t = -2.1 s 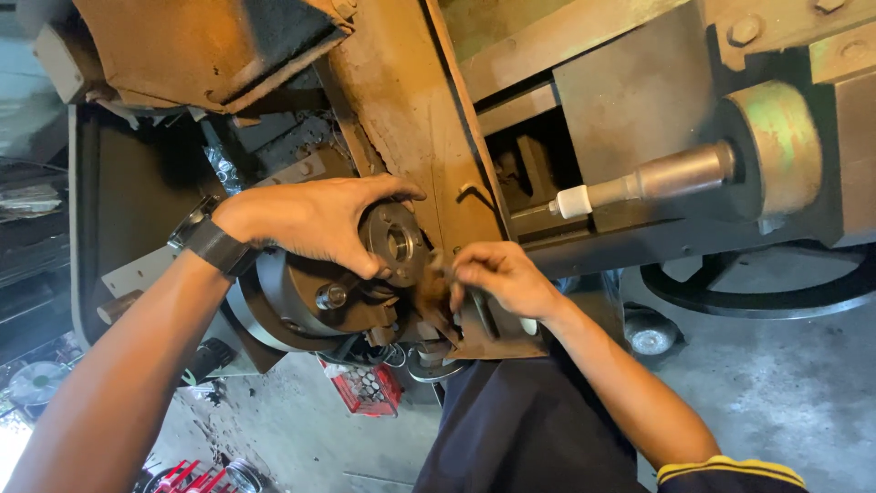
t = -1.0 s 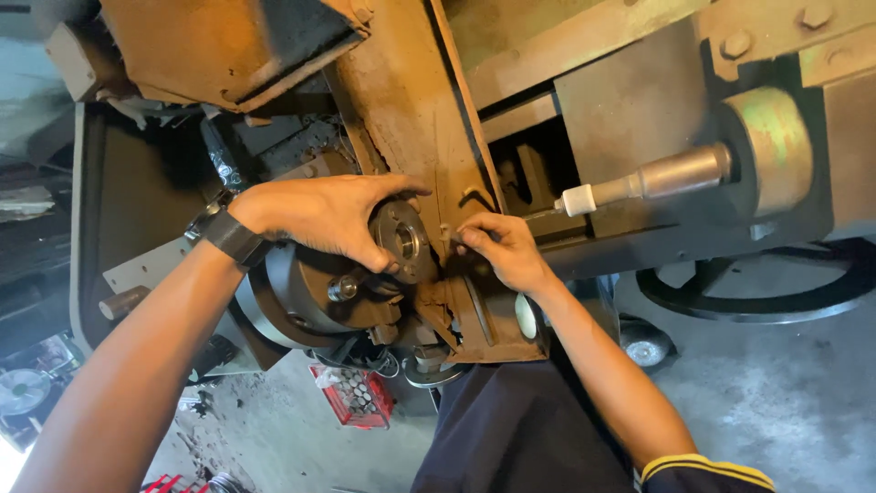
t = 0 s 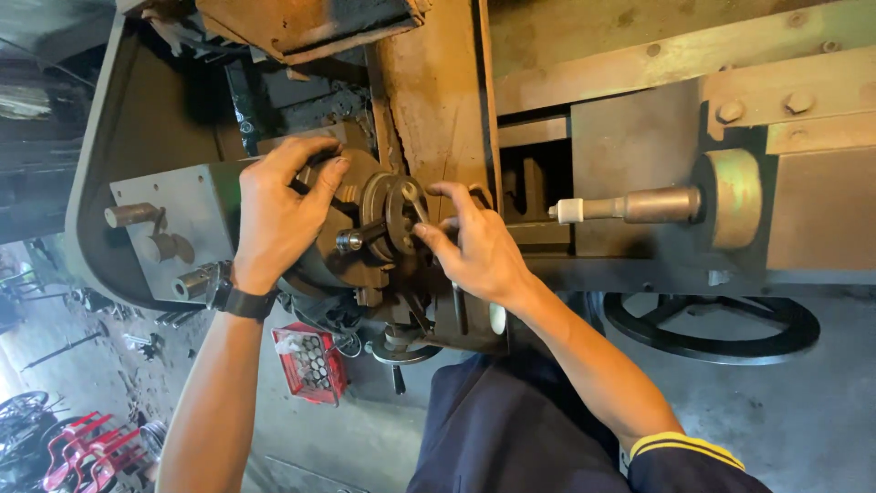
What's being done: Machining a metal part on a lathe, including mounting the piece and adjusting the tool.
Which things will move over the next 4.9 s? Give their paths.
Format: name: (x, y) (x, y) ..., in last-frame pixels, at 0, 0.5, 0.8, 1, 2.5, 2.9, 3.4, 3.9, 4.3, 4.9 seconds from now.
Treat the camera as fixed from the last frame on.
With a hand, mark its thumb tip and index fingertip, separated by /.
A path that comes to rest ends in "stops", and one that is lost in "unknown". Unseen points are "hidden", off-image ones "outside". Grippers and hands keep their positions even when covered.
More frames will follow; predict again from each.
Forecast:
small open-end wrench: (422, 216) (475, 262) (475, 246) (479, 253) stops
dark metal rod: (458, 307) (458, 307) (458, 307) (447, 273) (472, 348) (480, 348) (515, 280) (520, 287) (523, 275) (434, 133)
round lathe chuck: (326, 219) (320, 240) (284, 280) (258, 303) (232, 342) (328, 228) (324, 212) (325, 227) (315, 214) (322, 224)
round metal pulley workpiece: (396, 215) (396, 211) (389, 219) (380, 230) (368, 250) (419, 182) (393, 184) (387, 199) (381, 194) (386, 203)
left hand: (344, 165)/(334, 145) (309, 149)/(298, 135) (267, 152)/(261, 141) (246, 152)/(245, 143) (245, 307)/(218, 304) (301, 111)/(296, 107) (271, 208)/(246, 196) (275, 300)/(253, 289) (308, 282)/(287, 274) (253, 178)/(241, 160)
right hand: (422, 229)/(433, 186) (472, 256)/(480, 243) (478, 272)/(483, 234) (456, 299)/(460, 272) (477, 312)/(476, 297) (484, 315)/(478, 302) (498, 269)/(490, 269) (499, 274)/(500, 271) (498, 268)/(496, 264) (416, 98)/(414, 103)

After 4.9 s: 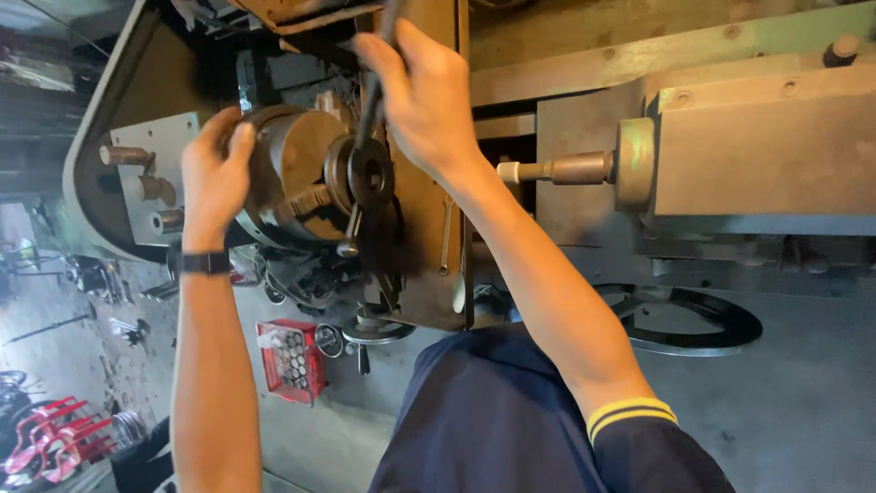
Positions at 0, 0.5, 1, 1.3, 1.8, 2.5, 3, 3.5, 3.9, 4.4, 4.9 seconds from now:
dark metal rod: (376, 68) (326, 70) (340, 77) (336, 78) (344, 64) (389, 51) (380, 71) (333, 79) (339, 77) (350, 84) (371, 52)
left hand: (237, 126)/(229, 111) (257, 117)/(243, 119) (256, 116)/(241, 117) (259, 116)/(242, 116) (260, 117)/(243, 119) (300, 265)/(276, 252) (273, 101)/(273, 102) (272, 103)/(264, 119) (272, 105)/(262, 123) (275, 102)/(265, 117) (253, 149)/(238, 141)
right hand: (369, 44)/(371, 55) (297, 54)/(330, 66) (302, 42)/(330, 58) (303, 42)/(322, 49) (319, 18)/(326, 16) outside/(385, 12) (361, 20)/(376, 46) (301, 53)/(329, 64) (303, 30)/(310, 26) (314, 50)/(332, 54) outside/(363, 12)

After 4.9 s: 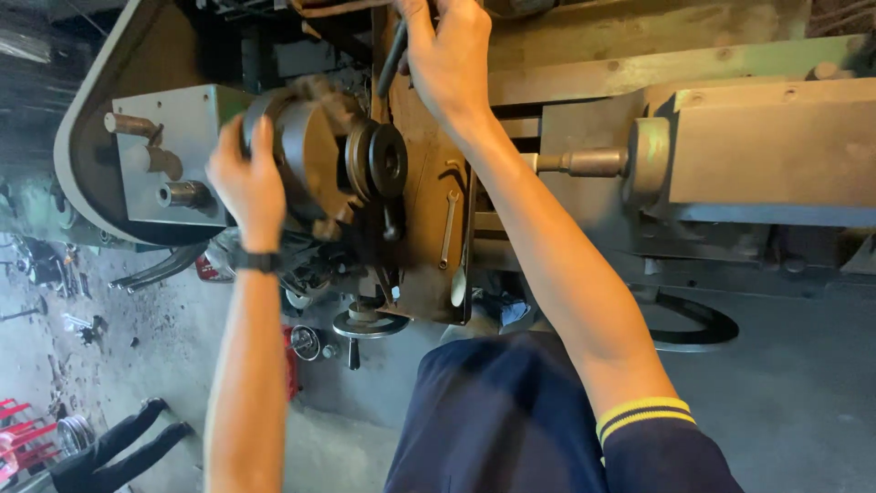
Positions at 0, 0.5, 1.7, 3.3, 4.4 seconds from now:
dark metal rod: (398, 41) (407, 41) (479, 186) (445, 249) (445, 249)
left hand: (267, 129)/(250, 121) (319, 262)/(306, 247) (310, 260)/(290, 246) (325, 340)/(331, 339) (589, 327)/(591, 311)
right hand: outside/(398, 1) outside/(414, 4) (463, 190)/(450, 181) (393, 342)/(385, 335) (667, 332)/(682, 322)

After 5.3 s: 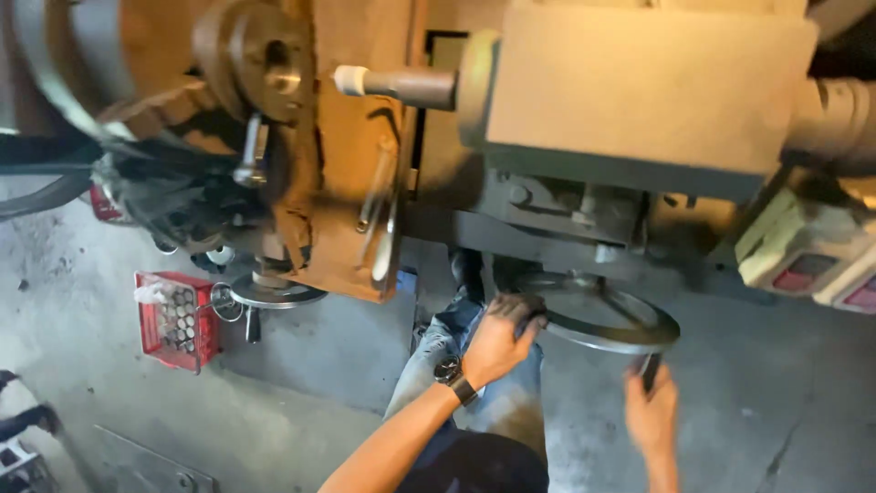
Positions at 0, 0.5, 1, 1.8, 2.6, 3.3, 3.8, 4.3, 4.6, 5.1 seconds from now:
dark metal rod: (374, 226) (374, 226) (374, 226) (374, 226) (374, 226) (374, 226) (374, 226) (368, 227) (351, 244) (321, 251)
round lathe chuck: (116, 62) (116, 62) (116, 62) (116, 62) (116, 62) (116, 62) (201, 49) (130, 55) (161, 50) (141, 59)
round metal pulley workpiece: (260, 62) (260, 62) (260, 62) (260, 62) (260, 62) (260, 62) (292, 59) (231, 74) (258, 62) (237, 78)
large spoked handwheel: (591, 310) (593, 307) (587, 306) (580, 310) (571, 312) stops
small chrome handwheel with crank: (276, 292) (276, 292) (276, 292) (276, 292) (262, 291) (209, 308) stops
left hand: (538, 319)/(537, 305) (528, 318)/(526, 305) (545, 326)/(540, 311) (513, 356)/(512, 326) (254, 317)/(256, 314) (180, 314)/(181, 303) outside (72, 79)/outside (147, 185)/(74, 157) (82, 93)/(11, 49)
right hand: (620, 364)/(626, 360) (578, 299)/(566, 290) (626, 367)/(639, 364) (547, 385)/(564, 367) (272, 338)/(280, 313) (343, 279)/(346, 266) (342, 265)/(331, 251) (347, 237)/(341, 224) (332, 252)/(321, 240) (272, 271)/(271, 268)

